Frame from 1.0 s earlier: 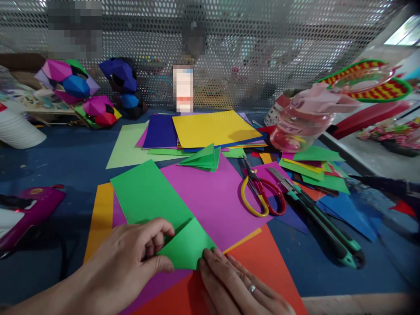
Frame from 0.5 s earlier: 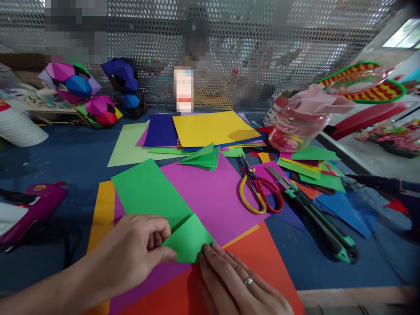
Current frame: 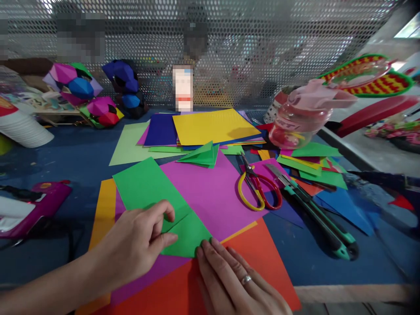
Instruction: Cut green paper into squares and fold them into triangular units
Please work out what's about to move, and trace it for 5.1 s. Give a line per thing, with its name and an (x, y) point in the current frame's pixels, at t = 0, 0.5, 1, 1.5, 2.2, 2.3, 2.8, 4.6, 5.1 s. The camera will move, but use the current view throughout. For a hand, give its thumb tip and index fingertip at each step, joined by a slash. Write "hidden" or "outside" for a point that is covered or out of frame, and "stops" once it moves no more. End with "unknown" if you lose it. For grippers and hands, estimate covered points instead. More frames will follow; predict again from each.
left hand: (171, 233)/(169, 226) (171, 231)/(167, 243) (165, 258)/(202, 246) (161, 262)/(196, 248) (177, 306)/(202, 253) outside/(199, 254) outside/(175, 253) unknown
right hand: (210, 266)/(196, 254) (209, 268)/(196, 254) (211, 270)/(196, 256) (209, 269)/(196, 253) (215, 275)/(196, 255) (216, 277)/(196, 255) (212, 283)/(197, 255) (219, 285)/(211, 260) (249, 293)/(233, 264)

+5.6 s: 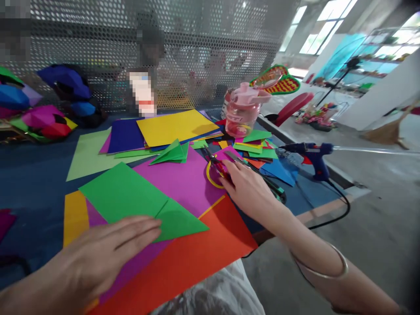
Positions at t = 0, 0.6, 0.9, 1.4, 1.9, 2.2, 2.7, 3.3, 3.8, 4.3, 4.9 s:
red and yellow scissors: (216, 167) (192, 216) (170, 215) (211, 205) (223, 201) (224, 198) (171, 215) (160, 210) (205, 170) (212, 171) (213, 170)
left hand: (120, 242)/(163, 235) (146, 229)/(169, 216) (145, 232)/(169, 218) (148, 235)/(168, 217) (148, 235)/(169, 217) (149, 231)/(170, 215) (130, 222)/(168, 218) (131, 213)/(157, 189) (142, 216)/(152, 185) (145, 218)/(159, 191) (166, 242)/(165, 204)
right hand: (225, 175)/(221, 164) (174, 211)/(182, 213) (150, 214)/(160, 214) (192, 202)/(195, 203) (203, 197)/(205, 198) (201, 191)/(203, 194) (140, 220)/(150, 218) (131, 217)/(137, 212) (190, 175)/(192, 162) (222, 181)/(217, 174) (203, 223)/(190, 211)

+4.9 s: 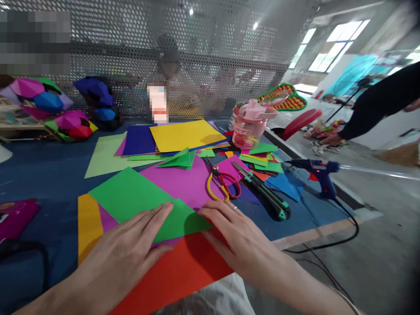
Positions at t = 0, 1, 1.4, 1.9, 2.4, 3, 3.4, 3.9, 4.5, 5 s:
green paper strip: (146, 205) (151, 211) (163, 221) (165, 224) (165, 223) (163, 217) (163, 212) (160, 206) (155, 211) (153, 208)
left hand: (173, 244)/(173, 208) (158, 257)/(172, 245) (146, 263)/(172, 240) (131, 269)/(151, 256) (136, 247)/(144, 257) (142, 246)/(145, 255) (141, 247)/(143, 257) (137, 241)/(143, 255) (147, 277)/(149, 230) (159, 290)/(163, 238)
right hand: (208, 229)/(196, 217) (206, 248)/(189, 214) (197, 290)/(176, 236) (199, 246)/(178, 245) (195, 242)/(177, 245) (198, 229)/(182, 236) (187, 224)/(181, 230) (182, 220)/(185, 218) (181, 221)/(185, 216) (178, 221)/(178, 203)

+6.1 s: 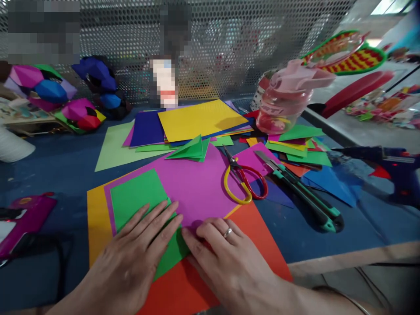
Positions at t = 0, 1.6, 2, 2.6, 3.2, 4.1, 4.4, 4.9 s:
green paper strip: (147, 220) (142, 236) (151, 224) (197, 207) (195, 200) (177, 209) (175, 209) (176, 213)
left hand: (148, 250)/(184, 222) (129, 171)/(123, 172) unknown
right hand: (192, 254)/(183, 230) (193, 257)/(188, 250) (191, 256)/(186, 243) (243, 240)/(225, 243) (223, 220)/(248, 242) (199, 203)/(216, 214) (199, 200)/(204, 209) (203, 198)/(199, 199)

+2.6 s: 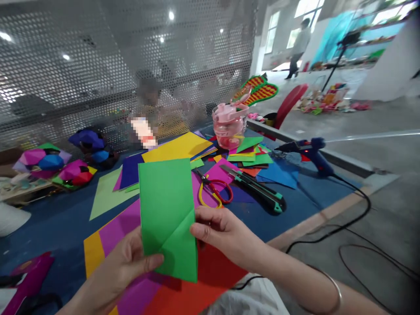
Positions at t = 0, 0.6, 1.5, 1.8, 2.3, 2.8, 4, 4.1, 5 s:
green paper strip: (168, 219) (169, 216) (161, 230) (162, 232) stops
left hand: (169, 252)/(175, 225) (173, 244)/(180, 231) (161, 253)/(177, 241) (166, 250)/(180, 242) (168, 249)/(181, 241) (167, 249)/(179, 241) (174, 267)/(177, 242) (175, 273)/(178, 242) (174, 276)/(180, 238)
right hand: (187, 226)/(190, 239) (187, 223)/(212, 236) (181, 220)/(192, 224) (181, 219)/(185, 224) (184, 216)/(181, 217) (184, 219)/(178, 216) (186, 226)/(185, 223) stops

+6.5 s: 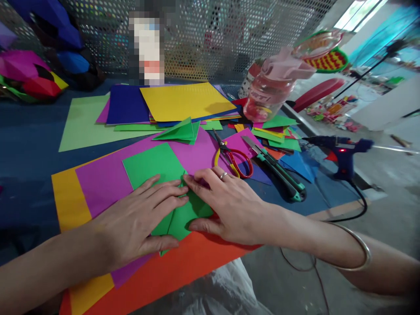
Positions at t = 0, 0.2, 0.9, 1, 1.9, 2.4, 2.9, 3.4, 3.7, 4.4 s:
green paper strip: (164, 192) (163, 192) (164, 194) (164, 194) (165, 194) (167, 195) (168, 198) (173, 191) (173, 187) (170, 180)
black and teal utility knife: (276, 170) (276, 170) (276, 170) (276, 170) (276, 170) (275, 167) (265, 197) (255, 208) (257, 206) (247, 203)
left hand: (179, 242)/(190, 203) (177, 240)/(189, 203) (178, 244)/(190, 203) (178, 247)/(190, 203) (170, 253)/(192, 203) (169, 255)/(186, 203) (179, 235)/(195, 197) (183, 204)/(195, 191) (185, 197)/(192, 180) (184, 201)/(207, 185)
right hand: (188, 227)/(185, 179) (200, 215)/(185, 181) (171, 237)/(184, 188) (171, 237)/(184, 188) (214, 203)/(199, 186) (272, 169)/(272, 151) (268, 203)/(253, 181) (269, 213)/(241, 197) (275, 209)/(241, 194) (264, 212)/(230, 194)

